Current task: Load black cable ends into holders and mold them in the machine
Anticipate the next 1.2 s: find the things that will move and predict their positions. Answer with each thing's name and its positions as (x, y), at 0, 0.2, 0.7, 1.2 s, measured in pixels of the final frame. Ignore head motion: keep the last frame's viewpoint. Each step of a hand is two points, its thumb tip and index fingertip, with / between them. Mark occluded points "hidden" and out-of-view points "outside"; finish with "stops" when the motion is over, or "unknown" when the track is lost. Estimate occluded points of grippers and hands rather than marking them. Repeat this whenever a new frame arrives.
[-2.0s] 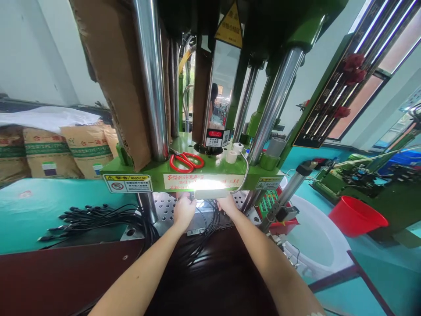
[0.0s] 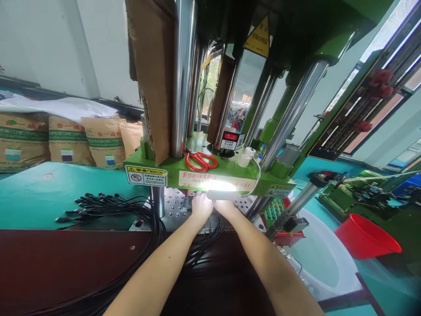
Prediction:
right hand: (211, 193)/(211, 195) (208, 193)/(210, 192) (215, 205)/(213, 199) (217, 202)/(216, 201)

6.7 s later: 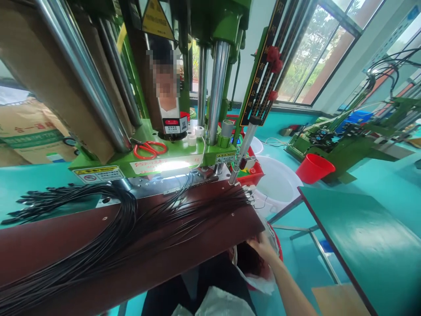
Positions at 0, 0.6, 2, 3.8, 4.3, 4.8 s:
bunch of black cables: (204, 211) (206, 204) (211, 262) hidden (211, 247) (209, 247)
right hand: (249, 237)/(247, 227) (262, 235)/(259, 219) unknown

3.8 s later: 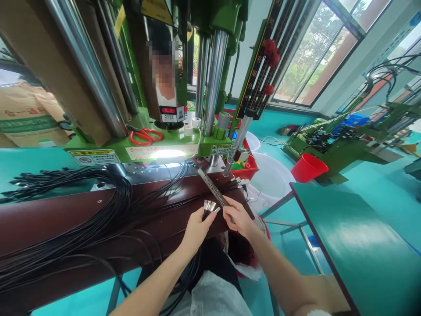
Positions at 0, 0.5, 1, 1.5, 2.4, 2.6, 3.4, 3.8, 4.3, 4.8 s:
metal cable holder bar: (213, 189) (213, 187) (215, 190) (211, 190) (209, 191) (208, 190) (206, 193) (204, 194) (204, 195) (200, 198)
bunch of black cables: hidden (203, 233) (201, 232) (200, 231) (199, 232) (199, 233) (196, 232) stops
right hand: (225, 207)/(218, 198) (226, 203)/(219, 196) (225, 202)/(220, 195) (224, 204)/(218, 197) (223, 206)/(218, 198) (221, 208)/(217, 198) (222, 208)/(216, 200) (220, 211)/(214, 201) (221, 209)/(215, 202) (219, 214)/(213, 203)

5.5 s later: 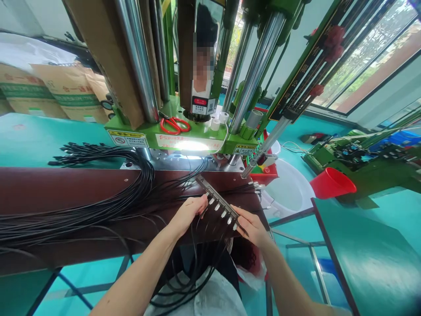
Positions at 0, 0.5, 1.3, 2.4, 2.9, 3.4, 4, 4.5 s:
bunch of black cables: (205, 233) (202, 236) (204, 227) (211, 217) stops
left hand: (207, 194)/(197, 213) (207, 195)/(195, 213) (191, 198)/(189, 200) (187, 175)/(185, 179) stops
right hand: (238, 216)/(229, 206) (234, 223)/(227, 209) (238, 212)/(231, 202) (244, 195)/(241, 195) stops

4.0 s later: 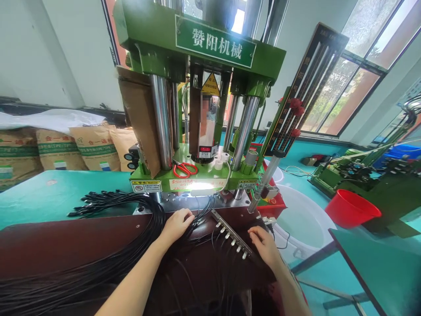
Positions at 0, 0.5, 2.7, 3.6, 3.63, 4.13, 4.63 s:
bunch of black cables: (200, 219) (200, 219) (200, 219) (203, 210) (203, 209) (201, 203) (211, 205)
left hand: (193, 216)/(192, 220) (193, 216)/(192, 220) (192, 217)/(191, 220) (203, 191)/(207, 192) (203, 191)/(207, 191) (202, 187)/(208, 186) (210, 188)/(216, 188)

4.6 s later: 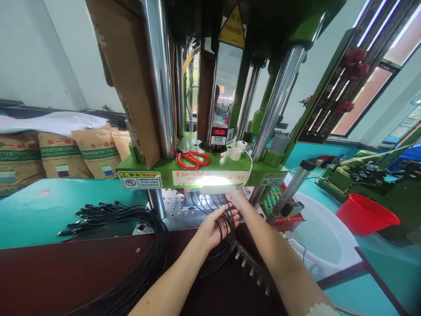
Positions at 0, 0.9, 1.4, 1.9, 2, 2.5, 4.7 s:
metal cable holder bar: (253, 262) (253, 262) (253, 262) (250, 261) (249, 259) (234, 223) hidden
metal cable holder bar: hidden (213, 214) (226, 229) (230, 235) (230, 235) hidden hidden
bunch of black cables: (225, 230) outside (84, 224) (124, 217) stops
bunch of black cables: (238, 296) (238, 296) (238, 296) (242, 310) (243, 310) (241, 278) (214, 235)
left hand: (222, 205)/(229, 205) outside (96, 216)/(90, 219) unknown
right hand: (228, 181)/(225, 184) (241, 200)/(238, 204) (248, 228)/(247, 223) (282, 303)/(275, 286) (291, 302)/(283, 292) (266, 226)/(256, 222) (224, 196)/(222, 197)

